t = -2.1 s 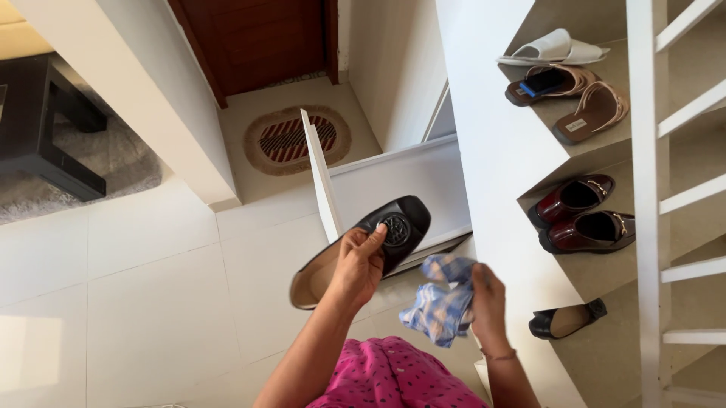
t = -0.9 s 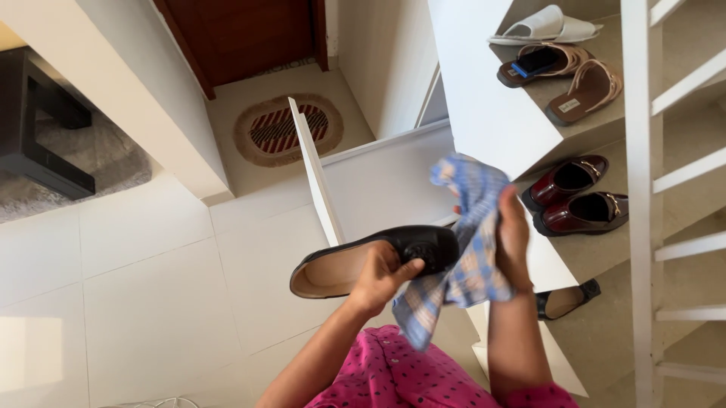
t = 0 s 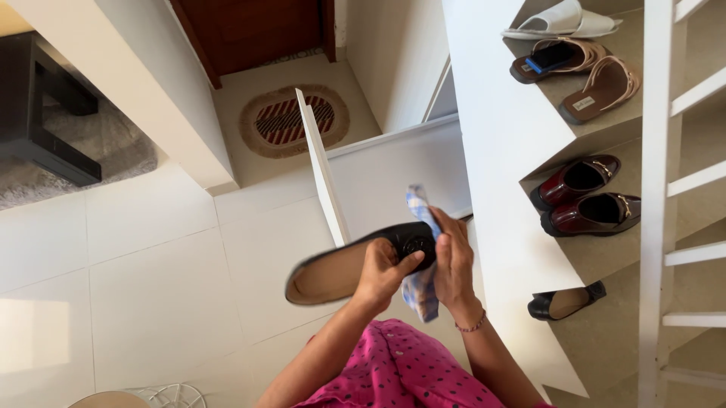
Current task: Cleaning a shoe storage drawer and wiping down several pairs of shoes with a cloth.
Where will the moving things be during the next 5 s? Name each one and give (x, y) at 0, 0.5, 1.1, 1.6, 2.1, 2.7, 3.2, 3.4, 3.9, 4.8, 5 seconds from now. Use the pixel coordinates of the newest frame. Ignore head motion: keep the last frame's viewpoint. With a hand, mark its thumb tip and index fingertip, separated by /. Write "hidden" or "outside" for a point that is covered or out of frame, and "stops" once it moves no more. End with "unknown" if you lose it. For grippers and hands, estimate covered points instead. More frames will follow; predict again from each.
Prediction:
black flat shoe with medallion: (361, 264) (362, 255) (361, 252) (374, 247) (394, 254) (379, 228) (385, 249) (378, 223) (400, 224) (373, 210) (375, 203)
blue plaid cloth: (422, 258) (422, 233) (444, 254) (473, 256) (419, 198) (452, 243) (447, 255) (468, 246) (408, 224) (391, 259) (390, 255)
left hand: (420, 254)/(416, 248) (428, 256)/(415, 260) (436, 266)/(422, 267) (410, 229)/(412, 224) (390, 216)/(403, 213) (380, 204)/(389, 207) (436, 242)/(441, 238) (442, 245)/(422, 236) (427, 262)/(419, 231) (379, 210)/(375, 204) (377, 208)/(373, 197)
right hand: (446, 235)/(433, 210) (417, 244)/(408, 224) (432, 255)/(414, 247) (524, 217)/(509, 211) (419, 242)/(423, 214) (486, 233)/(473, 215) (463, 189)/(442, 191) (505, 187)/(485, 184) (415, 212)/(394, 189) (414, 254)/(398, 258) (413, 274)/(420, 221)

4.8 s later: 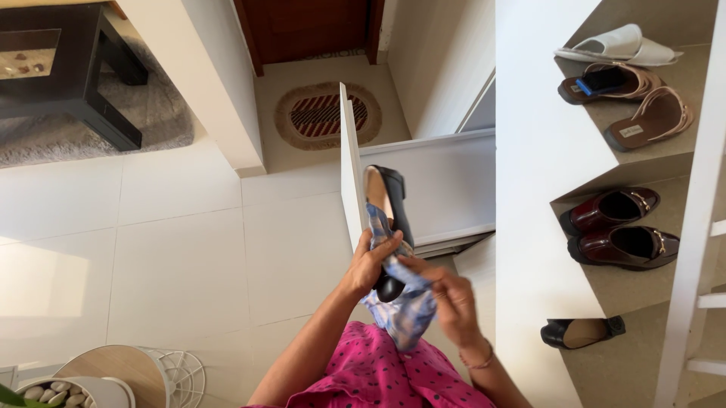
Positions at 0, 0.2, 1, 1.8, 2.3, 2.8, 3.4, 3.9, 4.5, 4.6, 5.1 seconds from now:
black flat shoe with medallion: (388, 232) (391, 226) (399, 237) (409, 248) (417, 263) (425, 264) (424, 272) (426, 282) (422, 274) (417, 269) (388, 257)
blue plaid cloth: (400, 283) (398, 280) (488, 259) (419, 240) (433, 243) (443, 224) (446, 232) (450, 253) (431, 223) (429, 224) (401, 227)
left hand: (395, 233)/(390, 228) (394, 231)/(389, 221) (418, 283)/(411, 251) (413, 297)/(415, 274) (416, 304)/(415, 284) (420, 312)/(419, 288) (421, 316)/(416, 294) (415, 328)/(408, 308) (424, 295)/(426, 254) (420, 269)/(424, 248) (384, 223)/(400, 223)
right hand: (425, 281)/(410, 283) (425, 300)/(438, 249) (524, 273)/(515, 241) (429, 259)/(409, 230) (434, 240)/(424, 210) (449, 215)/(441, 186) (450, 227)/(440, 206) (455, 217)/(442, 215) (431, 221)/(429, 210) (430, 222)/(426, 210) (388, 253)/(390, 224)

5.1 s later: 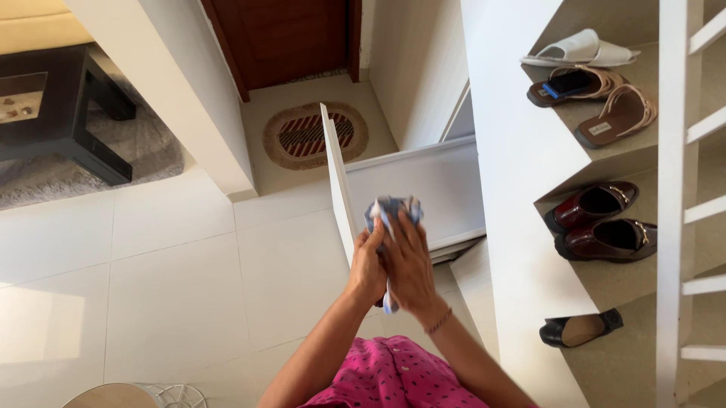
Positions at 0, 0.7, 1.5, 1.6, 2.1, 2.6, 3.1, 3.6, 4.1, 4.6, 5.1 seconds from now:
black flat shoe with medallion: (382, 256) (381, 261) (376, 252) (374, 257) (390, 237) (397, 226) (404, 219) (413, 231) (420, 239) (409, 236) (424, 240)
blue plaid cloth: (392, 224) (389, 236) (408, 246) (405, 249) (446, 249) (454, 247) (417, 229) (432, 222) (435, 211) (430, 210) (452, 223)
left hand: (376, 222)/(393, 221) (376, 224)/(391, 224) (408, 237)/(400, 238) (407, 238)/(401, 239) (411, 239)/(393, 235) (408, 256)/(399, 236) (413, 273)/(390, 267) (420, 286)/(386, 279) (415, 297)/(382, 287) (411, 302)/(396, 296) (428, 299)/(417, 272)
right hand: (381, 252)/(381, 223) (398, 200)/(390, 197) (422, 217)/(409, 203) (418, 221)/(405, 209) (501, 230)/(486, 226) (496, 233)/(479, 220) (440, 239)/(420, 229) (454, 221)/(439, 213) (456, 216)/(443, 210) (437, 231)/(431, 224) (450, 230)/(449, 223)

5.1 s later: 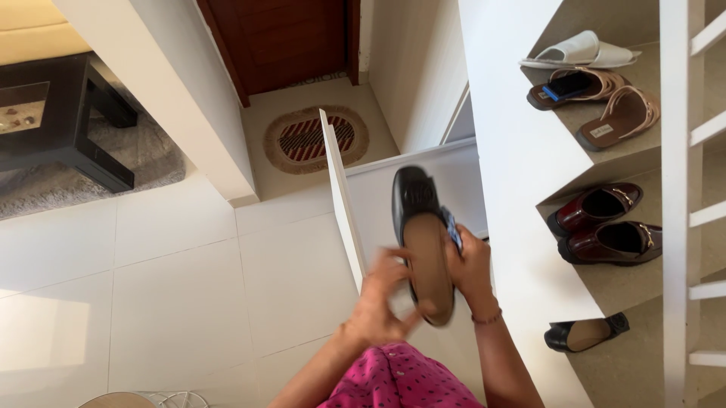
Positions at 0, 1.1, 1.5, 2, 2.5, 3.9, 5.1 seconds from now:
black flat shoe with medallion: (423, 246) (414, 297) (394, 272) (396, 266) (404, 296) (403, 275) (406, 282)
blue plaid cloth: (451, 229) (427, 258) (462, 272) (407, 272) (453, 247) (430, 284) (438, 244)
left hand: (427, 306)/(416, 279) (373, 222)/(415, 229) (330, 205)/(377, 203) (347, 199)/(380, 197) (385, 206)/(431, 221) (365, 195)/(400, 210) (382, 203)/(398, 214)
right hand: (449, 236)/(448, 229) (423, 266)/(424, 251) (471, 247)/(471, 241) (414, 270)/(407, 253) (463, 219)/(461, 208) (437, 268)/(441, 256) (391, 288)/(382, 253)

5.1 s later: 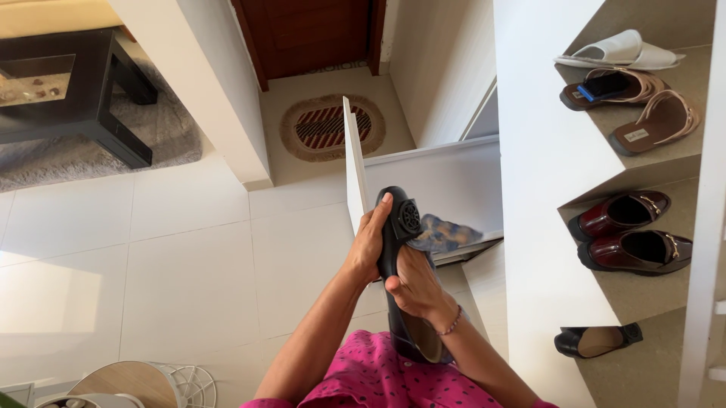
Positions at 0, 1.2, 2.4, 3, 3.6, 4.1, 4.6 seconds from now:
black flat shoe with medallion: (407, 274) (396, 255) (384, 250) (394, 255) (376, 245) (391, 254) (380, 246)
blue plaid cloth: (440, 237) (449, 276) (416, 264) (436, 255) (402, 279) (422, 315) (443, 291)
left hand: (384, 195)/(401, 207) (372, 186)/(387, 196) (351, 181)/(381, 185) (365, 188)/(395, 202) (370, 179)/(385, 185) (392, 199)/(403, 200) (326, 180)/(372, 172)
right hand: (392, 279)/(384, 245) (398, 248)/(394, 241) (415, 292)/(390, 269) (391, 252)/(384, 236) (397, 319)/(392, 315) (432, 282)/(429, 288) (475, 262)/(458, 252)

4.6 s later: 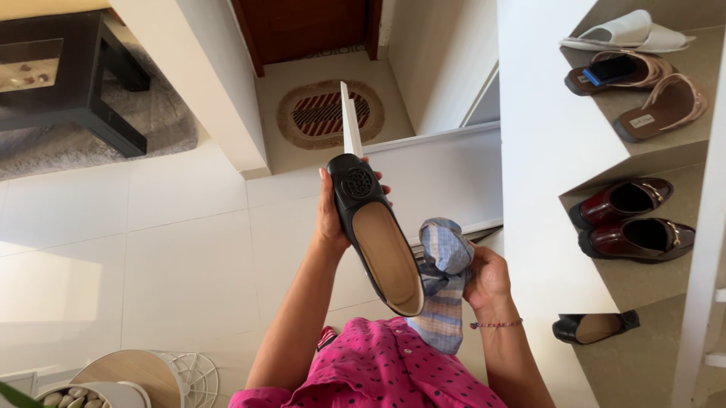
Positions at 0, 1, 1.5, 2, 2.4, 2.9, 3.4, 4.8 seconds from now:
black flat shoe with medallion: (375, 235) (391, 254) (390, 254) (396, 259) (388, 252) (398, 261) (398, 262) (385, 265)
blue plaid cloth: (442, 278) (452, 291) (431, 265) (437, 265) (433, 271) (439, 270) (435, 258) (430, 277)
left hand: (318, 169)/(365, 160) (351, 194)/(392, 205) (364, 197)/(390, 207) (371, 202)/(393, 212) (359, 198)/(382, 205) (373, 205)/(393, 213) (366, 203)/(390, 213) (356, 206)/(392, 211)
right hand: (474, 248)/(457, 238) (460, 253)/(459, 226) (396, 269)/(391, 250) (391, 254)/(387, 230) (394, 271)/(380, 247) (393, 262)/(390, 234) (388, 258)/(381, 239) (414, 263)/(414, 274)

